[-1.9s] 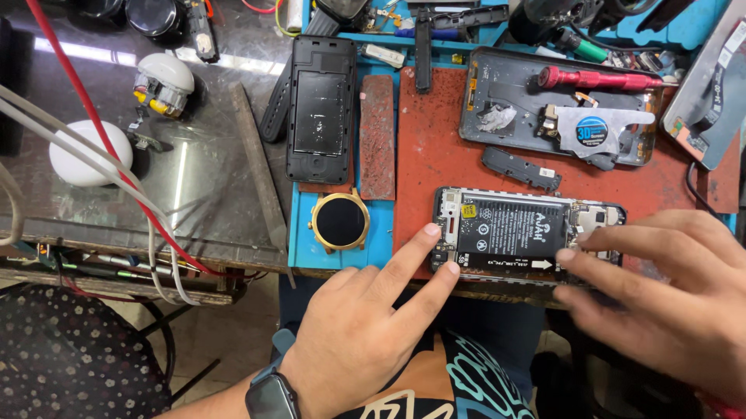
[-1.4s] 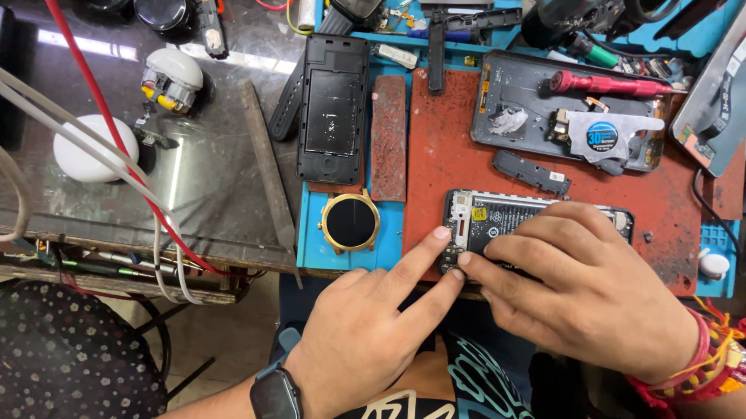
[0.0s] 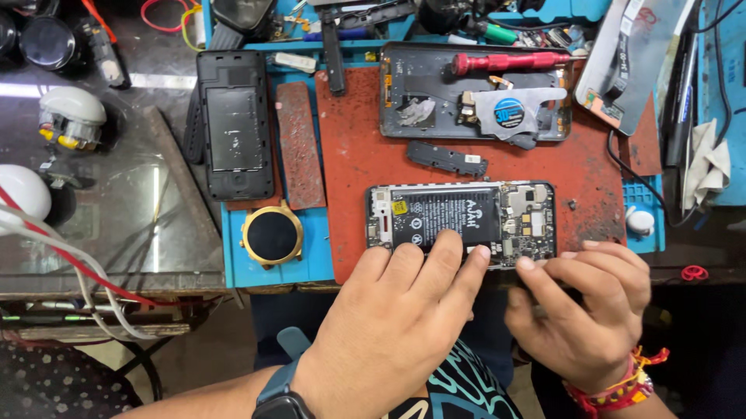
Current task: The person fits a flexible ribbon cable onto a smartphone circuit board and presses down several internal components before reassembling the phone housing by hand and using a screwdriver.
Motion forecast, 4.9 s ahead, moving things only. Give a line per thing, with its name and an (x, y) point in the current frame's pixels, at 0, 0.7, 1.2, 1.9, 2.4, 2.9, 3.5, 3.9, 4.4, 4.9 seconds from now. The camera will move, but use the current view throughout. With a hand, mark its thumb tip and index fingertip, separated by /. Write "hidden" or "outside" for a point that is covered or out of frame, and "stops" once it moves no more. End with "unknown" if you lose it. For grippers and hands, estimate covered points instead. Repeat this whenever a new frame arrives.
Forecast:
left hand: (453, 309)/(478, 247) (451, 304)/(476, 244) (451, 302)/(473, 240) (459, 293)/(486, 236) (457, 288)/(483, 233) (458, 291)/(489, 239) (456, 290)/(487, 238) (455, 293)/(485, 235) (435, 311)/(465, 257) (412, 311)/(414, 275)
right hand: (517, 278)/(520, 264) (502, 275)/(509, 250) (503, 272)/(509, 247) (514, 277)/(519, 263) (511, 275)/(519, 254) (507, 273)/(506, 255) (511, 270)/(506, 251) (517, 270)/(506, 249) (517, 264)/(508, 249) (504, 271)/(521, 228)

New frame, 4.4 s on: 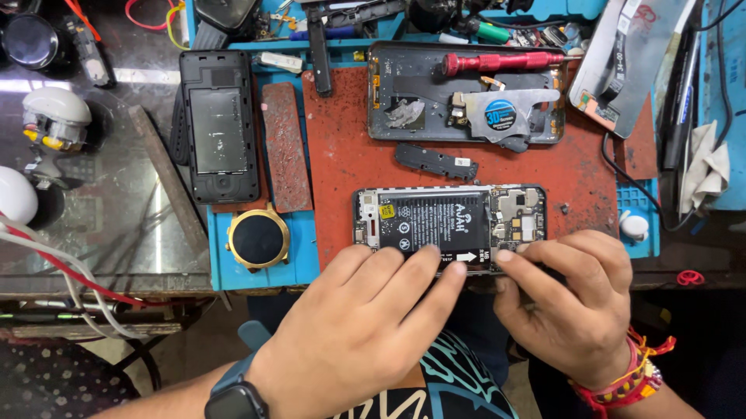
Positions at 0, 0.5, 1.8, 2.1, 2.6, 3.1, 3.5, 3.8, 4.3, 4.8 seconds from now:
opened smartphone with exposed battery and circuit board: (450, 229) (454, 235) (448, 239) (445, 237) (440, 258) (438, 257) (445, 256) (460, 252) (481, 274) (421, 190)
replacement phone screen with ribbon cable: (622, 61) (622, 61) (622, 61) (622, 61) (622, 61) (635, 47) (632, 39) (732, 48) outside outside
left hand: (420, 319)/(451, 264) (398, 319)/(400, 282) (385, 334)/(391, 288) (382, 338)/(390, 287) (384, 346)/(387, 303) (369, 362)/(374, 329) (444, 326)/(450, 244) (448, 307)/(461, 216) (463, 338)/(488, 248) (376, 244)/(430, 189)
right hand: (508, 269)/(498, 255) (495, 277)/(512, 233) (513, 287)/(516, 243) (508, 288)/(511, 241) (579, 192)/(617, 129) (618, 67)/outside (650, 32)/outside outside outside/(726, 213) outside/(653, 237)

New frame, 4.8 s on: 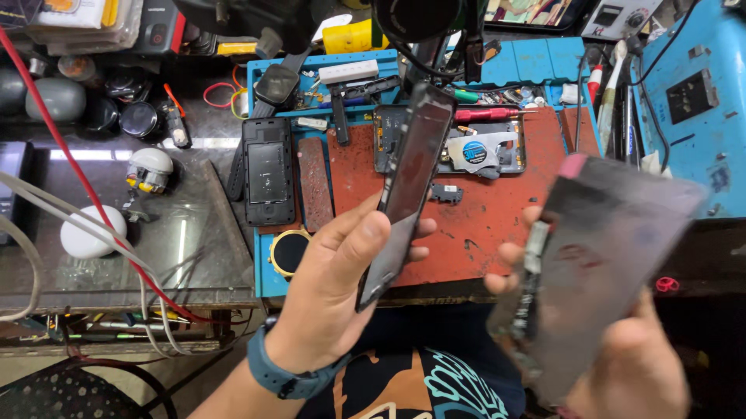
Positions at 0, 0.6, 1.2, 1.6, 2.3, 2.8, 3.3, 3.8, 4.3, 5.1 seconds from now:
opened smartphone with exposed battery and circuit board: (406, 192) (393, 196) (399, 200) (401, 195) (425, 210) (399, 212) (410, 222) (412, 220) (430, 245) (493, 242)
replacement phone screen with ribbon cable: (594, 274) (464, 297) (455, 304) (452, 306) (502, 261) (449, 288) (465, 267) (505, 258) (516, 246) (621, 225)
left hand: (377, 220)/(414, 196) (378, 236)/(403, 189) (392, 262)/(385, 178) (395, 268)/(382, 179) (423, 308)/(391, 181) (426, 316)/(386, 179) (435, 336)/(394, 186) (422, 331)/(362, 165) (439, 343)/(404, 183) (481, 322)/(478, 165)
right hand: (638, 331)/(573, 221) (471, 363)/(494, 256) (465, 367)/(486, 256) (467, 371)/(485, 253) (494, 334)/(507, 214) (461, 364)/(482, 237) (464, 344)/(489, 217) (481, 329)/(509, 186) (476, 321)/(479, 199) (496, 297)/(496, 197)

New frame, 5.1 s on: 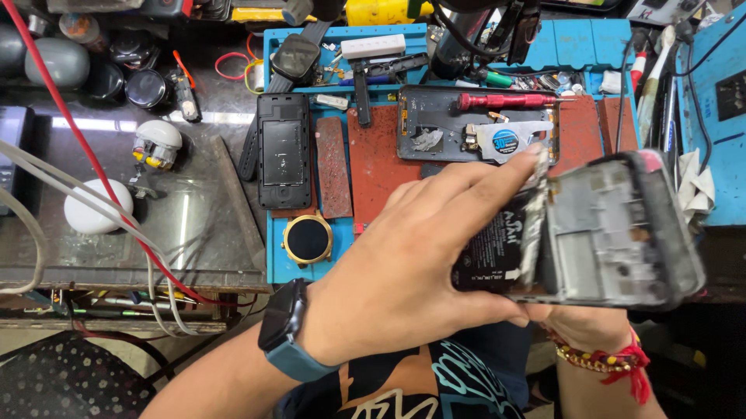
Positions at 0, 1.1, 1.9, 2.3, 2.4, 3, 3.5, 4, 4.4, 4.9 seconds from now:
opened smartphone with exposed battery and circuit board: (530, 239) (523, 267) (500, 253) (500, 251) (509, 248) (483, 263) (464, 329) (469, 343) (477, 350) (477, 357)
replacement phone screen with ribbon cable: (682, 227) (614, 226) hidden hidden hidden hidden hidden hidden hidden hidden
left hand: (515, 325)/(530, 152) (512, 341)/(522, 196) (487, 335)/(488, 180) (457, 311)/(419, 151) (369, 262)/(356, 154) (405, 316)/(413, 271) (422, 334)/(436, 287) (433, 358)/(446, 313) (436, 371)/(451, 334) (437, 377)/(449, 336)
right hand: (526, 297)/(529, 188) (583, 279)/(553, 228) (584, 298)/(505, 224) (541, 277)/(507, 232) (550, 274)/(515, 229) (511, 294)/(489, 247) (484, 338)/(471, 281) (464, 345)/(470, 299) (469, 352)/(476, 316) (506, 341)/(494, 315)

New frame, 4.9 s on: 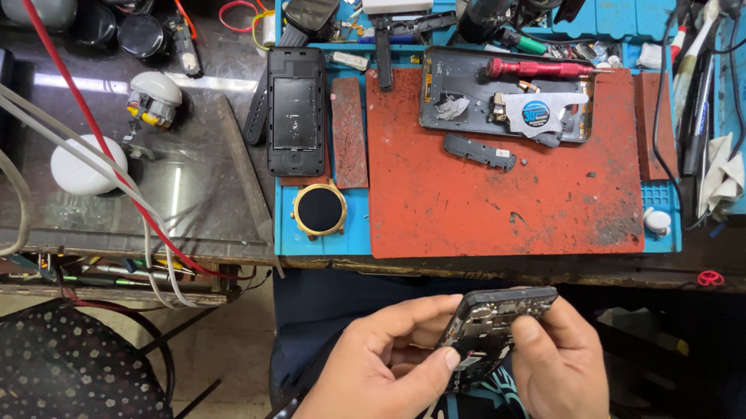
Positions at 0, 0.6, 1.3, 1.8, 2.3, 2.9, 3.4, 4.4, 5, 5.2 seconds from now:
opened smartphone with exposed battery and circuit board: (490, 338) (477, 341) (477, 336) (448, 287) (439, 250) (451, 297) (452, 304) (429, 239) (424, 232) (422, 234)
left hand: (452, 357)/(463, 315) (455, 332)/(469, 302) (451, 353)/(470, 294) (422, 290)/(427, 231) (391, 253)/(380, 192) (372, 296)/(381, 269) (385, 312)/(391, 276) (393, 272)/(390, 240) (384, 261)/(381, 235) (383, 263)/(380, 236)
right hand: (517, 322)/(505, 297) (508, 315)/(490, 296) (469, 336)/(482, 296) (481, 345)/(458, 300) (489, 340)/(483, 286) (546, 309)/(535, 275) (539, 321)/(540, 276) (577, 184)/(594, 139) (553, 143)/(553, 90) (530, 157)/(529, 120)

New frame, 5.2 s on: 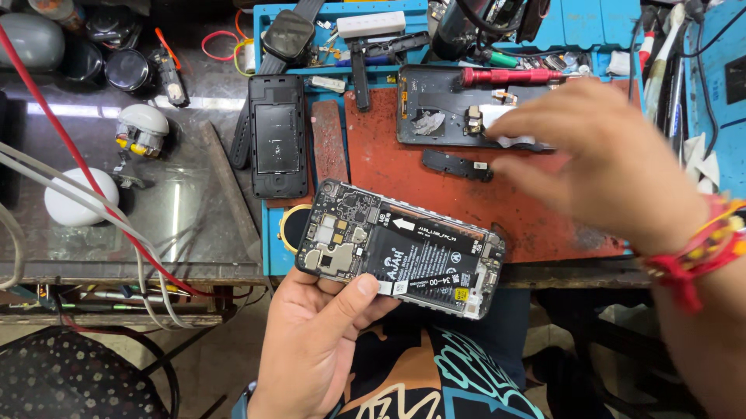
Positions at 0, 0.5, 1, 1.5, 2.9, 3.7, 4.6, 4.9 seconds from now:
opened smartphone with exposed battery and circuit board: (401, 249) (392, 253) (421, 224) (438, 182) (456, 114) (476, 91) stops
red screwdriver: (512, 76) (512, 76) (512, 76) (512, 76) (549, 127) (564, 121) (722, 232) (702, 247)
small black plastic speaker cover: (457, 165) (459, 151) (464, 129) (471, 105) hidden hidden hidden hidden
dark grey phone back housing: (479, 107) (479, 107) (479, 107) (479, 107) (456, 71) hidden hidden hidden
left hand: (363, 279)/(360, 253) (357, 286)/(351, 251) (393, 261)/(388, 229) (415, 211)/(409, 184) (379, 179)/(384, 135) (412, 173)/(384, 129) (413, 193)/(411, 137) (378, 182)/(406, 141)
right hand: (501, 170)/(496, 135) (490, 162)/(484, 146) (488, 296)/(469, 166) (505, 170)/(495, 95) (508, 156)/(511, 66) (525, 140)/(539, 58) (670, 199)/(666, 145) (644, 225)/(621, 175)

